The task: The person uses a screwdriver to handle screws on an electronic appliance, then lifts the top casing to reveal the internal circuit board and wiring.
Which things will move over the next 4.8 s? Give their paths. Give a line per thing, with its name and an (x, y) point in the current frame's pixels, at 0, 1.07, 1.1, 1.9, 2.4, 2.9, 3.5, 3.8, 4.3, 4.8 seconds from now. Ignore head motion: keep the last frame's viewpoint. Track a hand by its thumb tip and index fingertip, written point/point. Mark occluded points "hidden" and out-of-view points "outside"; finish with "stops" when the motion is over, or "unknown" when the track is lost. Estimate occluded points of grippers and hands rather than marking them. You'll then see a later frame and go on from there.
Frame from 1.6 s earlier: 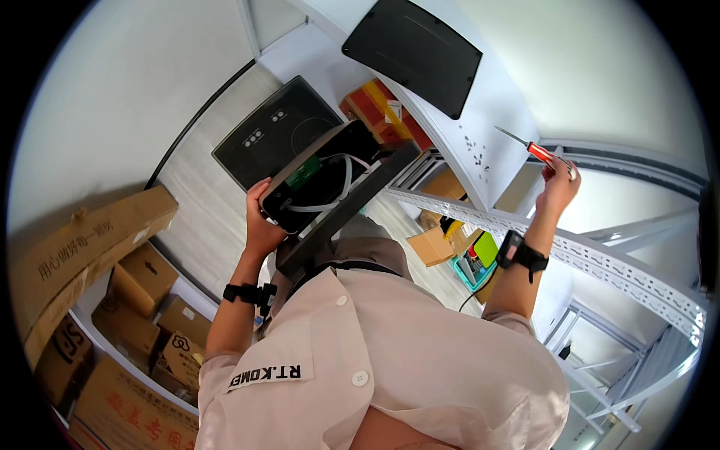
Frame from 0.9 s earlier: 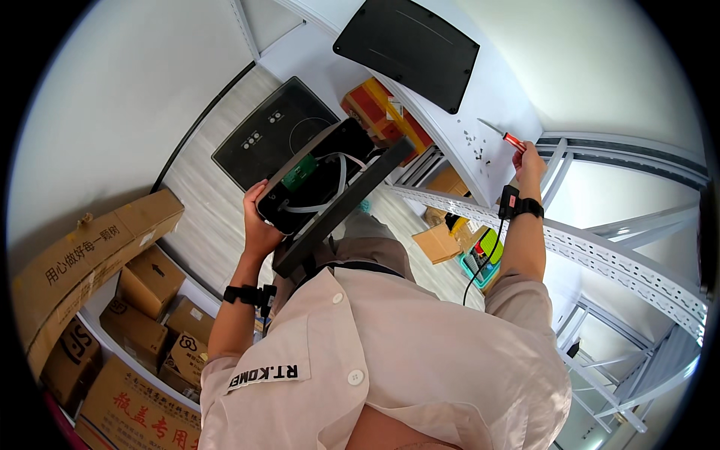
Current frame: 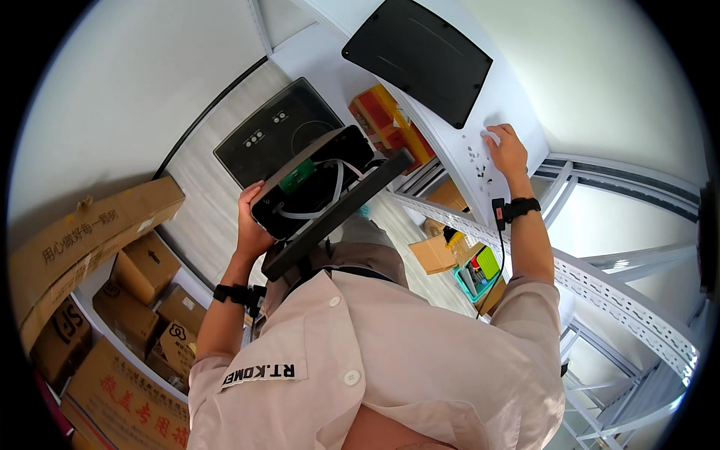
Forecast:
screwdriver with red and white flag-pattern handle: hidden (518, 156) (518, 156) (512, 154) (422, 178) (288, 231) (282, 226) (282, 225) (281, 229) (278, 223)
right hand: (488, 138)/(489, 131) (478, 134)/(478, 131) (478, 134)/(478, 131) (521, 171)/(524, 167) (452, 194)/(454, 164) (306, 246)/(305, 223) (290, 245)/(302, 226) (289, 242)/(305, 226) (294, 244)/(289, 225) (288, 240)/(300, 222)

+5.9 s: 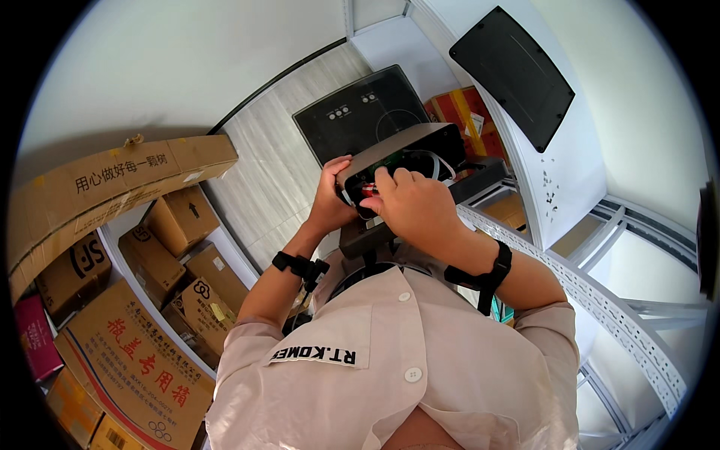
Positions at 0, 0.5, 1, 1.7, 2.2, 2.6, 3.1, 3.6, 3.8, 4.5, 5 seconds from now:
screwdriver with red and white flag-pattern handle: (369, 189) (363, 194) (366, 193) (369, 192) (370, 196) (369, 196) (373, 196) (430, 195) (536, 190) (569, 187) (564, 179)
open appliance top casing with green circuit board: (401, 157) (400, 157) (401, 157) (400, 158) (401, 157) (401, 158) (401, 158) (400, 166) (399, 167) (396, 165) (384, 163)
left hand: (373, 205)/(349, 162) (373, 204)/(349, 162) (374, 204)/(349, 161) (374, 204)/(349, 162) (374, 203)/(349, 160) (373, 201)/(350, 160) (373, 203)/(351, 158) (372, 203)/(350, 159) (369, 203)/(347, 159) (366, 201)/(343, 158) (350, 194)/(336, 158)
right hand: (380, 207)/(385, 195) (380, 214)/(371, 195) (371, 214)/(369, 197) (388, 210)/(378, 188) (380, 208)/(376, 188) (380, 210)/(369, 181) (383, 213)/(381, 195) (447, 208)/(447, 186) (558, 204)/(563, 188) (580, 200)/(575, 200) (573, 181)/(577, 187)

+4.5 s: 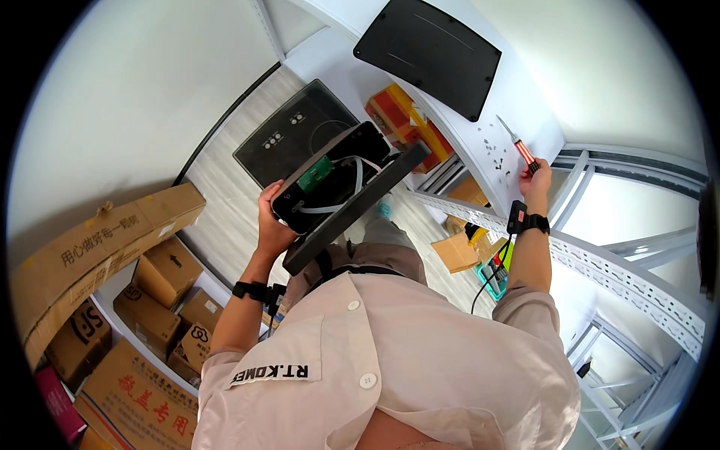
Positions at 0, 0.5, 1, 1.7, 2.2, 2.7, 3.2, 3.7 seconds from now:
screwdriver with red and white flag-pattern handle: (521, 146) (512, 139) (521, 159) (521, 159) (506, 137) (527, 142) (449, 160) (361, 157)
open appliance top casing with green circuit board: (330, 177) (322, 177) (312, 182) (314, 183) (318, 181) (326, 179) stops
left hand: (311, 218)/(278, 184) (297, 215)/(275, 185) (297, 220)/(274, 185) (296, 220)/(283, 192) (297, 219)/(278, 190) (302, 216)/(277, 188) (313, 219)/(279, 185) (314, 219)/(281, 185)
right hand: (536, 156)/(531, 157) (522, 139)/(529, 144) (486, 117)/(490, 113) (490, 115)/(488, 115) (509, 127)/(514, 117) (533, 159)/(539, 151) (472, 179)/(476, 151) (372, 163)/(373, 150)

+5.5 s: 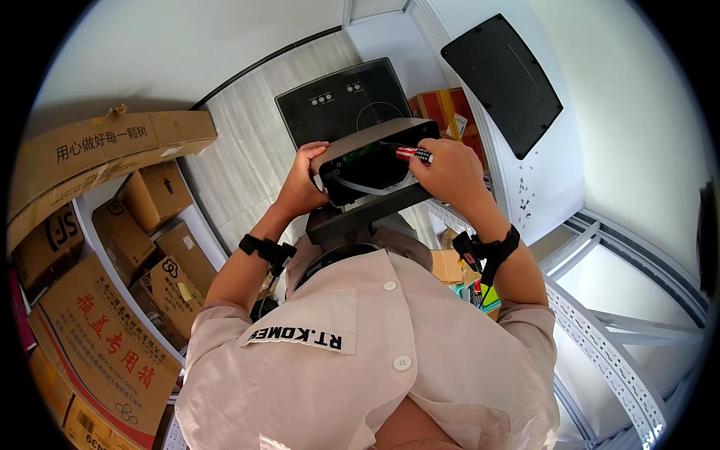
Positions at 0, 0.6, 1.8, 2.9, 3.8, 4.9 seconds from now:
right hand: (416, 158)/(424, 152) (413, 155)/(424, 151) (413, 152)/(420, 140) (412, 156)/(410, 141) (404, 151)/(409, 136) (399, 150)/(407, 128)

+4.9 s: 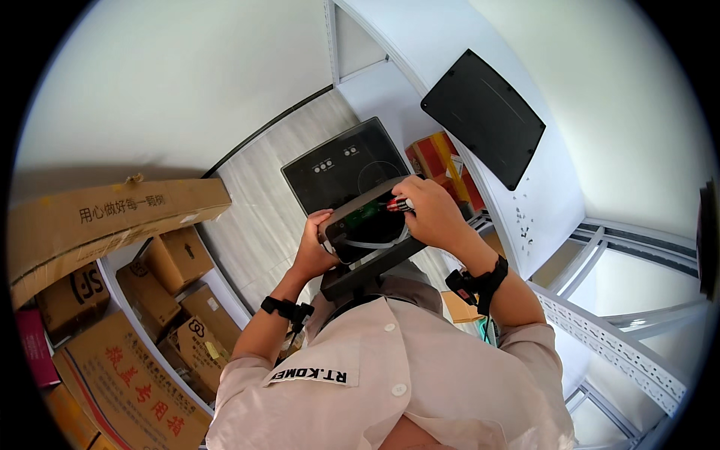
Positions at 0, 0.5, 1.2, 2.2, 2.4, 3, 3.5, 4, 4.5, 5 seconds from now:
screwdriver with red and white flag-pattern handle: (397, 205) (396, 203) (397, 204) (370, 216) (370, 216) (373, 217) (373, 216) (373, 213) (369, 216) (366, 219)
right hand: (394, 209)/(399, 187) (399, 209)/(400, 188) (406, 210)/(405, 192) (374, 225)/(380, 204) (374, 224)/(379, 204) (376, 224)/(382, 205) (376, 225)/(382, 204) (375, 221)/(383, 201) (373, 226)/(376, 205) (370, 235)/(375, 218)

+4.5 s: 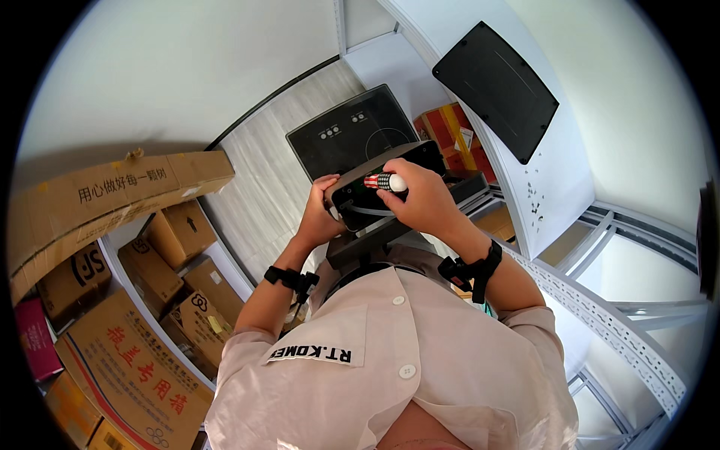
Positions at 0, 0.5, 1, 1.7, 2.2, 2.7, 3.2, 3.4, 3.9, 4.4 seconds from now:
right hand: (383, 192)/(387, 170) (379, 201)/(385, 183) (384, 197)/(375, 181) (378, 197)/(378, 175) (373, 196)/(377, 176) (389, 192)/(387, 172) (392, 194)/(388, 175) (378, 197)/(371, 180) (373, 192)/(373, 171) (384, 191)/(385, 168)

